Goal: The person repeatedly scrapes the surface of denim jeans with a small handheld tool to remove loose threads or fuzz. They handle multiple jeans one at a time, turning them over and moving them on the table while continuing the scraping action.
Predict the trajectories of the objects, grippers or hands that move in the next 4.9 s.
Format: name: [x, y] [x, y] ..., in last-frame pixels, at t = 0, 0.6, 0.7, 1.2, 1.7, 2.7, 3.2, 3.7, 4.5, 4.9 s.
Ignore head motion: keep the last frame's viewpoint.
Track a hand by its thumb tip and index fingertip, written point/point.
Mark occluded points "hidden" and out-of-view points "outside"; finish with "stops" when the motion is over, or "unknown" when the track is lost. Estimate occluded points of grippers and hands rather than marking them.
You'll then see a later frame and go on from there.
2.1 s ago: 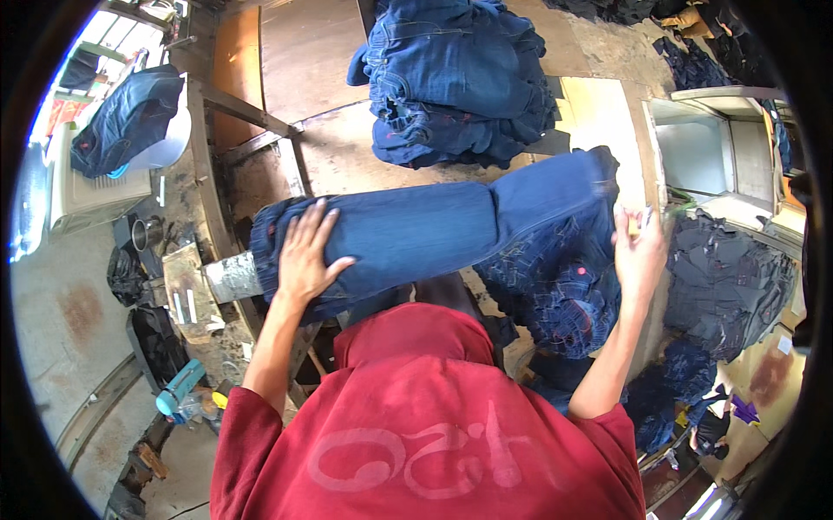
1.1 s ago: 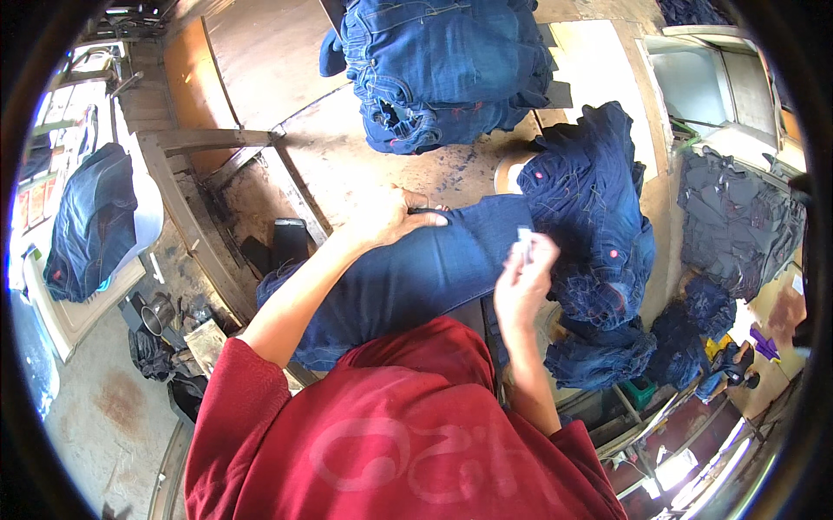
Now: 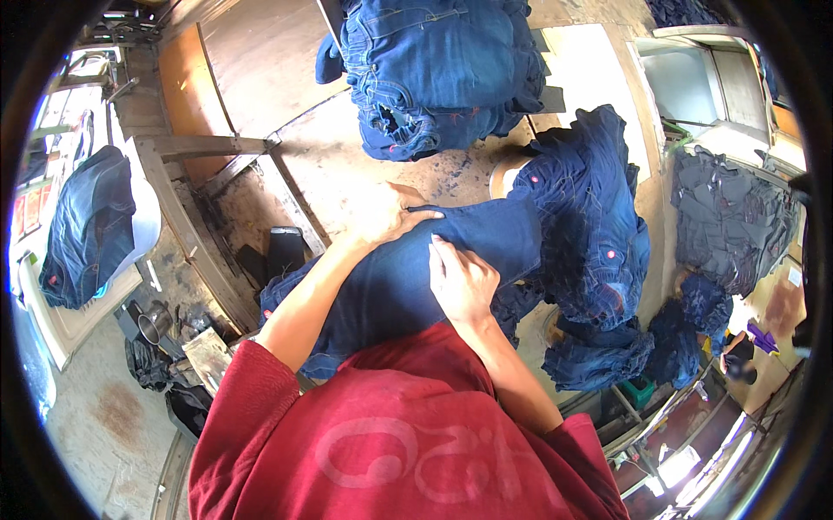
blue denim jeans: [401, 279] [404, 280] [404, 279] [404, 280] [406, 280] [416, 275] [417, 269] [386, 287] [396, 269] [398, 268]
small metal scraping tool: [436, 242] [438, 243] [438, 241] [441, 245] [444, 246] [542, 253] [575, 224] [442, 268] [366, 275] [370, 280]
left hand: [429, 217]/[413, 208] [436, 218]/[422, 207] [436, 218]/[422, 207] [437, 218]/[426, 206] [438, 218]/[427, 206] [406, 223]/[394, 207] [358, 276]/[334, 245] [365, 267]/[356, 242] [361, 257]/[351, 255] [360, 257]/[351, 256]
right hand: [435, 250]/[436, 240] [440, 253]/[441, 246] [439, 250]/[439, 243] [442, 253]/[444, 249] [444, 256]/[448, 258] [527, 249]/[531, 250] [556, 211]/[556, 218] [443, 280]/[451, 266] [367, 285]/[367, 283] [369, 284]/[371, 283]

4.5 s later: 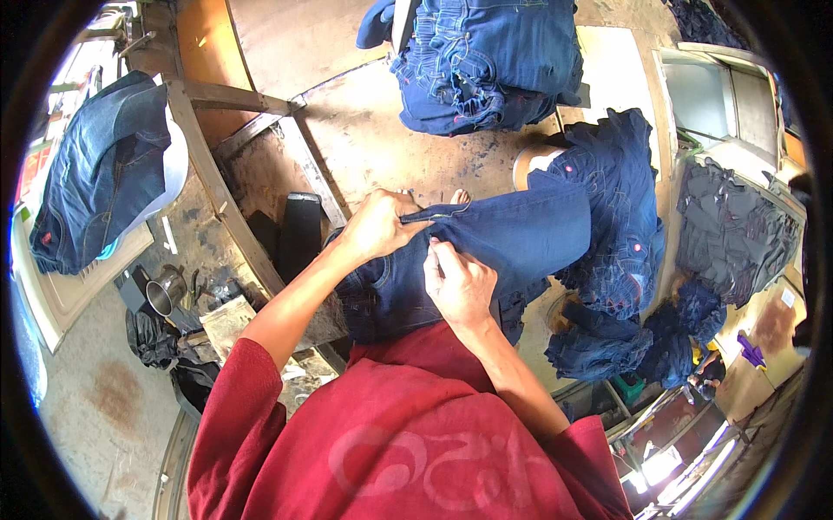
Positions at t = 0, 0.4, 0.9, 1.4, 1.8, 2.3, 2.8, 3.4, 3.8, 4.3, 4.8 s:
blue denim jeans: [462, 240] [464, 239] [467, 238] [471, 235] [469, 239] [472, 238] [474, 235] [471, 238] [454, 261] [470, 251] [465, 261]
small metal scraping tool: [435, 243] [437, 249] [438, 242] [442, 239] [443, 256] [448, 251] [450, 247] [448, 256] [534, 265] [531, 267] [516, 282]
left hand: [426, 225]/[415, 222] [424, 224]/[414, 223] [426, 221]/[414, 219] [425, 219]/[411, 221] [425, 217]/[410, 218] [424, 218]/[413, 217] [426, 215]/[412, 217] [424, 217]/[410, 202] [373, 308]/[328, 287] [412, 293]/[420, 278] [421, 337]/[431, 312]
right hand: [434, 254]/[435, 252] [437, 253]/[439, 252] [438, 252]/[441, 252] [441, 250]/[444, 250] [442, 261]/[446, 264] [448, 260]/[449, 257] [451, 257]/[453, 258] [451, 265]/[452, 262] [523, 263]/[526, 258] [508, 251]/[514, 281] [490, 274]/[491, 294]

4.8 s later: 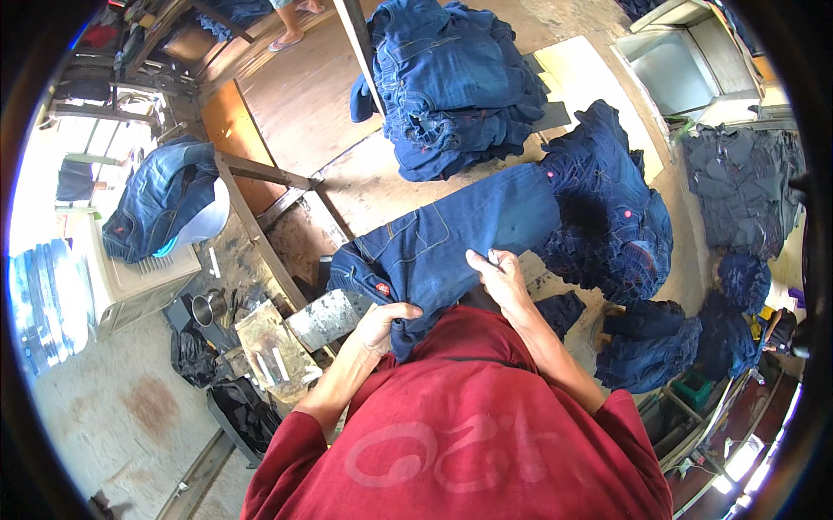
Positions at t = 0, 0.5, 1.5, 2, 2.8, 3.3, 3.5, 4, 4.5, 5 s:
blue denim jeans: [440, 244] [440, 245] [438, 248] [437, 249] [435, 244] [439, 245] [443, 243] [455, 235] [449, 232] [448, 235]
small metal scraping tool: [493, 257] [488, 262] [483, 264] [487, 269] [440, 292] [423, 291] [422, 291] [518, 217] [508, 222] [524, 227]
left hand: [412, 313]/[421, 294] [407, 320]/[419, 294] [401, 326]/[415, 308] [396, 323]/[409, 307] [396, 317]/[402, 307] [398, 321]/[403, 304] [395, 323]/[399, 296] [422, 257]/[404, 250] [465, 253]/[461, 249] [498, 249]/[494, 238]
right hand: [467, 254]/[474, 274] [464, 257]/[475, 278] [458, 260]/[469, 279] [471, 262]/[479, 272] [441, 294]/[448, 294] [426, 293]/[435, 292] [433, 287]/[440, 288] [501, 224]/[511, 217] [491, 231]/[491, 234] [507, 225]/[518, 236]

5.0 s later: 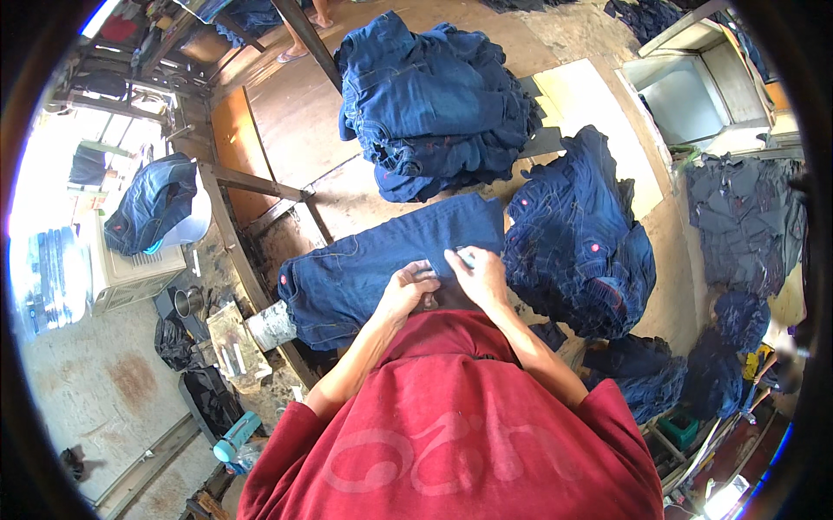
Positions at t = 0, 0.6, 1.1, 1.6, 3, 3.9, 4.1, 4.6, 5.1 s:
blue denim jeans: [388, 260] [390, 265] [392, 266] [387, 266] [482, 228] [392, 267] [387, 277] [377, 278] [364, 277]
small metal scraping tool: [466, 257] [463, 261] [463, 263] [464, 265] [584, 174] [361, 328] [395, 317] [372, 279] [363, 252]
left hand: [435, 277]/[435, 266] [429, 272]/[430, 277] [431, 276]/[433, 283] [431, 277]/[434, 279] [466, 249]/[464, 241] [355, 345]/[360, 339] [320, 364]/[315, 350] [396, 223]/[385, 235] [393, 210]/[372, 222]
right hand: [446, 254]/[461, 265] [449, 261]/[460, 266] [448, 265]/[459, 270] [449, 268]/[459, 272] [572, 162]/[575, 183] [352, 345]/[365, 330] [392, 322]/[395, 311] [378, 289]/[375, 277] [367, 263]/[366, 255]

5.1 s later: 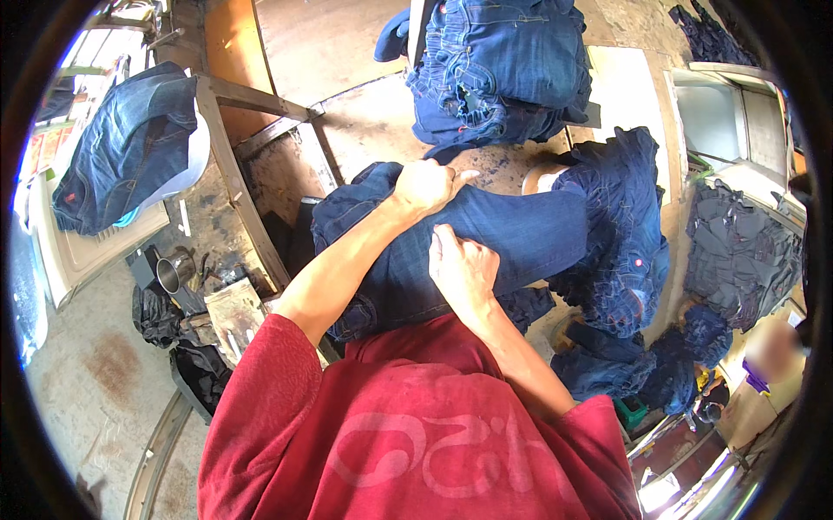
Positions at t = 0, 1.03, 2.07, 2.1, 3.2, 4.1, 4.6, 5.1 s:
blue denim jeans: [423, 253] [438, 251] [445, 249] [445, 249] [444, 222] [436, 217] stops
small metal scraping tool: [436, 230] [448, 250] [458, 257] [458, 259] [493, 262] [499, 264] [496, 270] [489, 276]
left hand: [474, 181]/[439, 186] [470, 173]/[439, 185] [469, 173]/[439, 185] [469, 173]/[440, 185] [448, 282]/[437, 268] [449, 272]/[451, 278] [458, 271]/[460, 280] [450, 280]/[454, 288]
right hand: [440, 245]/[441, 236] [451, 261]/[451, 257] [458, 264]/[462, 263] [460, 264]/[462, 262] [476, 257]/[479, 254] [478, 260]/[481, 257] [476, 266]/[480, 262] [472, 273]/[476, 270]

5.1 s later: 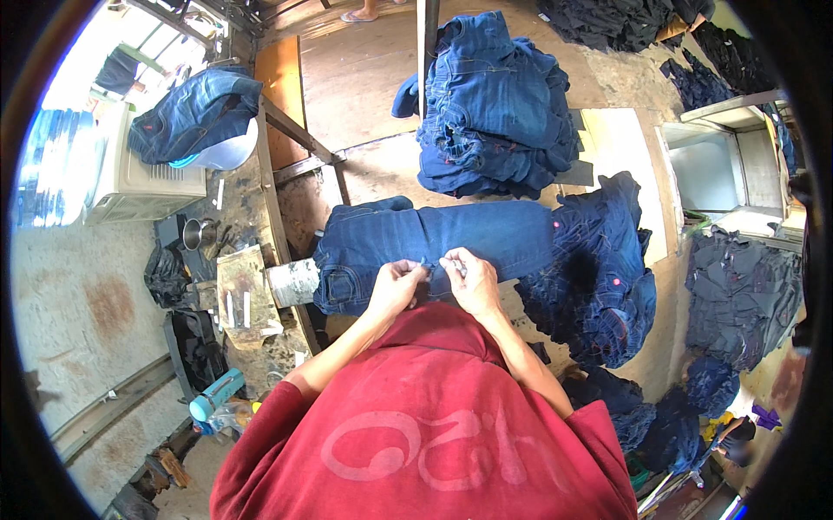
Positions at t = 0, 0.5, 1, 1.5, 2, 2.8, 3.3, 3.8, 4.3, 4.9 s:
blue denim jeans: [427, 242] [428, 257] [431, 255] [588, 227] [534, 53] [486, 86] stops
blue denim jeans: [599, 266] [599, 266] [599, 266] [599, 266] [599, 266] [616, 251] [489, 252] [429, 255] [470, 246] [470, 243]
small metal scraping tool: [458, 265] [565, 268] [583, 236] [732, 254] [708, 261] [651, 271] [477, 308] [543, 265] [495, 265] [398, 266]
left hand: [423, 265]/[428, 275] [325, 264]/[307, 261] [357, 256]/[360, 256] [555, 171]/[556, 169] [491, 4]/[487, 3] [628, 237]/[629, 267] [417, 219]/[426, 220] [324, 223]/[311, 233] [535, 288]/[551, 246] [548, 289]/[554, 259]
right hand: [442, 260]/[448, 260] [547, 249]/[544, 264] [571, 223]/[566, 236] [732, 238]/[723, 238] [692, 258]/[696, 261] [629, 275]/[651, 271] [466, 325]/[476, 312] [564, 244]/[538, 248] [655, 232]/[650, 248] [403, 257]/[399, 247]

